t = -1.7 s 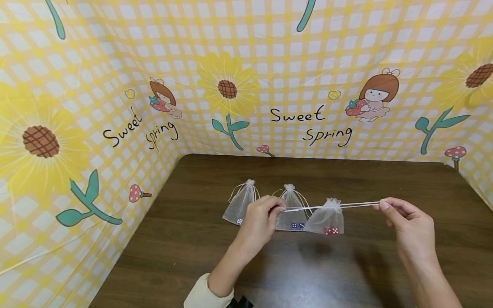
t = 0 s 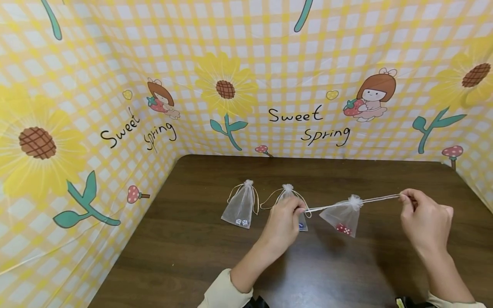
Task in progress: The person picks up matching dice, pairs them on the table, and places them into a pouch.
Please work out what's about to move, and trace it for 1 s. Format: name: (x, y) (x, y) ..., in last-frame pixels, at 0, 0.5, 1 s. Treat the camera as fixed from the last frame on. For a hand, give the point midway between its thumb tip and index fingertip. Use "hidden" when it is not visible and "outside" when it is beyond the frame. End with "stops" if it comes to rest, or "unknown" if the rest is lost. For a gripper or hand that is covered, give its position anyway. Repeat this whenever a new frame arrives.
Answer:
left hand: (296, 209) (312, 220) unknown
right hand: (391, 194) (375, 187) unknown

